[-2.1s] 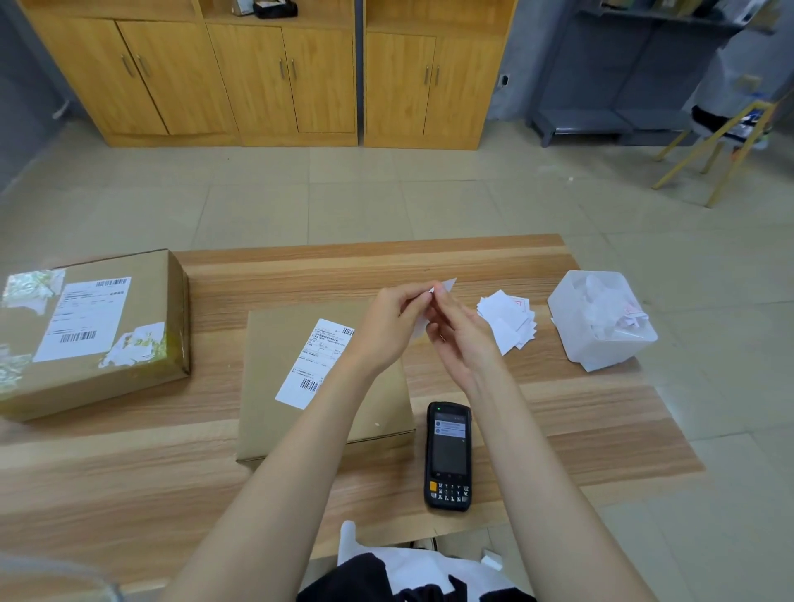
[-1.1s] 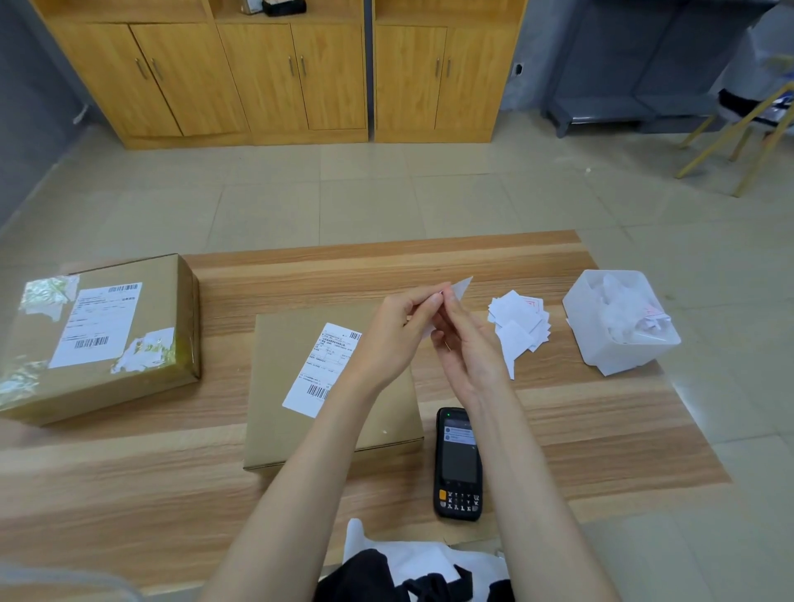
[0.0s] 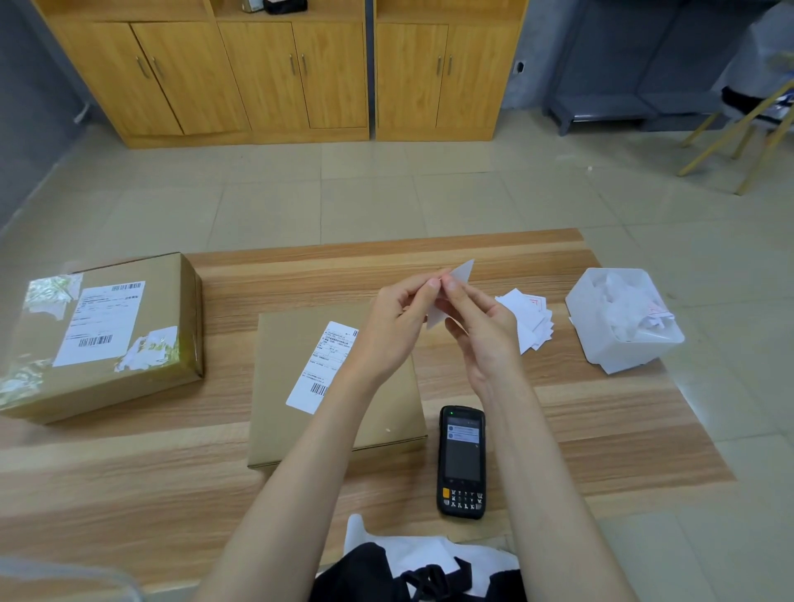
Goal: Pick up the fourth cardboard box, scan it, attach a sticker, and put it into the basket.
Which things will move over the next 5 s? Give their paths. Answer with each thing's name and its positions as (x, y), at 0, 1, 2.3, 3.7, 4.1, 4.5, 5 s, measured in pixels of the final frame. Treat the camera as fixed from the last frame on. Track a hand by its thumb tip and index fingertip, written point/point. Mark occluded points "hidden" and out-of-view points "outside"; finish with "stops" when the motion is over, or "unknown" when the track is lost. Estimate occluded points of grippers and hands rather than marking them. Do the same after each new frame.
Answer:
white sticker with red characters: (452, 288) (460, 281) (463, 282) (503, 279) (506, 283) (514, 293) (517, 284)
left hand: (432, 279)/(456, 272) (439, 289)/(456, 273) (447, 293)/(462, 277) (469, 288)/(492, 286) (475, 296)/(495, 288) (490, 307)/(507, 290) (486, 298)/(498, 296)
right hand: (442, 282)/(436, 279) (446, 284)/(434, 288) (448, 291)/(446, 301) (481, 290)/(478, 290) (486, 292)/(481, 293) (495, 304)/(495, 321) (501, 292)/(495, 301)

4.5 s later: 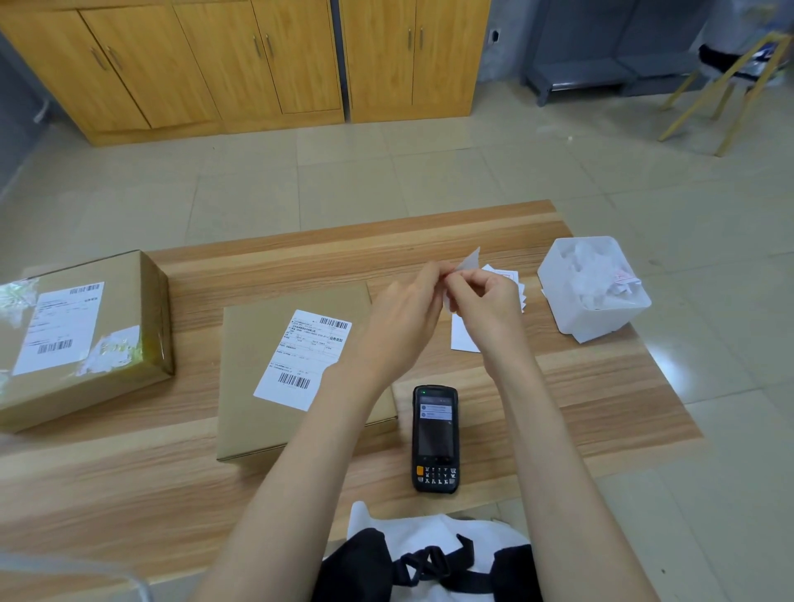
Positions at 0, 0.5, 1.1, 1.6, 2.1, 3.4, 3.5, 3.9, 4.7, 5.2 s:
white sticker with red characters: (463, 267) (464, 258) (460, 256) (462, 264) (465, 273) (465, 262) (469, 259) (473, 254) (471, 252) (458, 252)
left hand: (438, 283)/(457, 265) (434, 274)/(448, 272) (435, 277)/(451, 268) (431, 276)/(454, 271) (430, 279)/(449, 275) (438, 280)/(459, 275) (438, 278)/(459, 273) (435, 272)/(441, 267) stops
right hand: (446, 280)/(444, 298) (450, 268)/(443, 277) (443, 270)/(439, 265) (445, 273)/(437, 276) (439, 277)/(434, 281) (446, 275)/(438, 284) (446, 274)/(434, 283) (437, 277)/(435, 290) (442, 273)/(440, 273) (441, 277)/(439, 272)

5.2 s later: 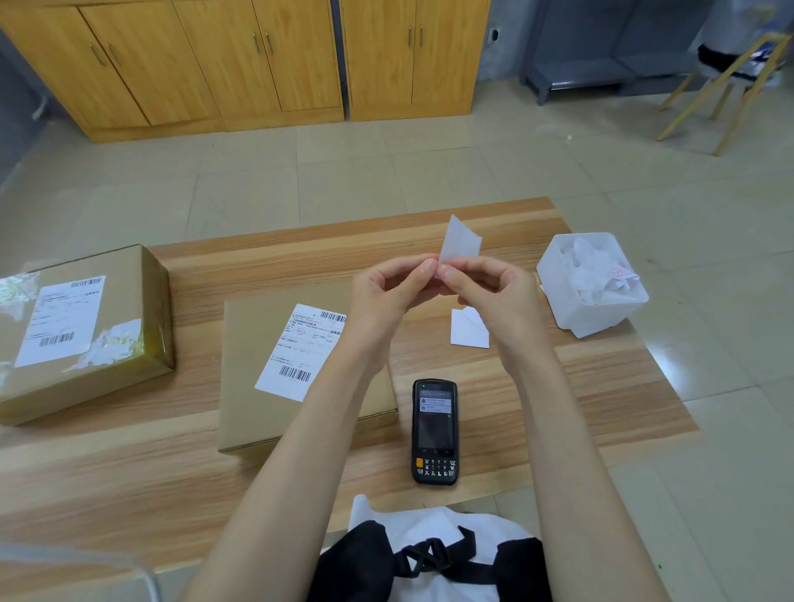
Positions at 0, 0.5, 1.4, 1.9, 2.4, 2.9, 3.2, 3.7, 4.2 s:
white sticker with red characters: (459, 243) (457, 248) (471, 248) (468, 249) (472, 259) (464, 254) (464, 256) (466, 256) (459, 261)
left hand: (432, 268)/(442, 263) (435, 266)/(446, 261) (440, 272)/(452, 251) (442, 273)/(452, 250) (448, 286)/(458, 256) (443, 279)/(453, 251) (445, 279)/(455, 250) (443, 267)/(454, 255) (438, 267)/(450, 259)
right hand: (441, 268)/(440, 263) (444, 270)/(439, 265) (446, 264)/(442, 264) (450, 269)/(446, 264) (452, 271)/(449, 272) (448, 268)/(442, 271) (446, 269)/(439, 279) (450, 264)/(440, 276) (447, 270)/(448, 281)

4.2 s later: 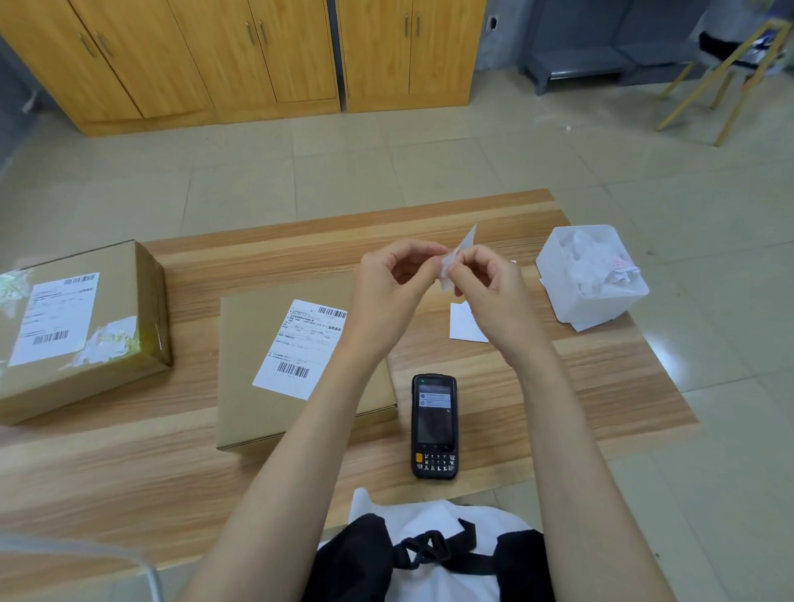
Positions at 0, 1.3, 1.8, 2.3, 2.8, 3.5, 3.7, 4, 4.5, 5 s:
plain cardboard box with slanted shipping label: (304, 360) (304, 360) (304, 360) (304, 360) (304, 360) (304, 360) (304, 360) (304, 360) (300, 351) (283, 346)
white sticker with red characters: (458, 256) (493, 235) (496, 235) (475, 243) (372, 297) (353, 383) (350, 384) (351, 383) (350, 385) (342, 359)
left hand: (437, 262)/(449, 254) (463, 247)/(488, 238) (472, 243)/(494, 233) (447, 237)/(467, 238) (356, 317)/(346, 277) (329, 383)/(330, 390) (324, 388)/(326, 392) (327, 384)/(325, 390) (331, 393)/(283, 363) (305, 402)/(215, 398)
right hand: (446, 265)/(447, 276) (599, 284)/(603, 288) (597, 283)/(631, 263) (483, 278)/(487, 246) (393, 292)/(387, 279) (372, 368)/(377, 370) (368, 370)/(373, 371) (366, 371)/(381, 360) (371, 380)/(368, 355) (350, 375)/(350, 320)

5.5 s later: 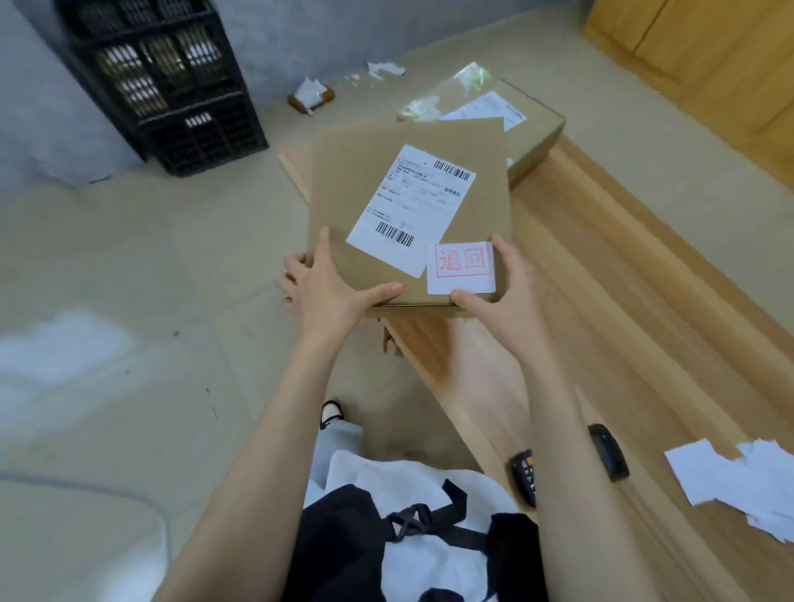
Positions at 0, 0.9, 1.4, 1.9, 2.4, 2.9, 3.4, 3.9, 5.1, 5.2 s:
plain cardboard box with slanted shipping label: (409, 213) (114, 90) outside outside outside outside outside (170, 22) (164, 15) (164, 15)
white sticker with red characters: (460, 268) (159, 111) (126, 7) outside outside outside (182, 7) (194, 31) (188, 22) (188, 22)
left hand: (402, 284)/(324, 226) (116, 142)/(41, 122) (89, 35)/(36, 19) outside outside outside (157, 22)/(130, 21) (169, 44)/(145, 45) outside outside
right hand: (456, 292)/(491, 231) (162, 132)/(176, 81) (133, 27)/outside outside outside outside (185, 14)/outside (197, 37)/(200, 20) outside outside

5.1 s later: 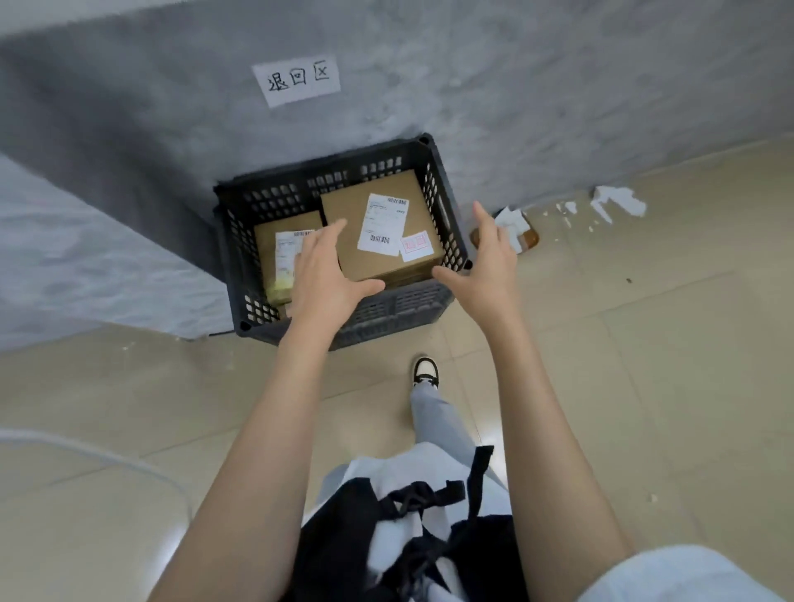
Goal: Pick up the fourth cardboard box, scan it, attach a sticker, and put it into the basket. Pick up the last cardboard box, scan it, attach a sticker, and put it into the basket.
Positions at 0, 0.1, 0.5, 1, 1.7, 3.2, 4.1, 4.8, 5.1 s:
left hand: (384, 281)/(343, 216) (383, 318)/(349, 245) (452, 535)/(454, 434) outside outside outside outside outside outside
right hand: (437, 268)/(477, 202) (440, 308)/(491, 245) (518, 569)/(614, 535) outside outside outside outside unknown

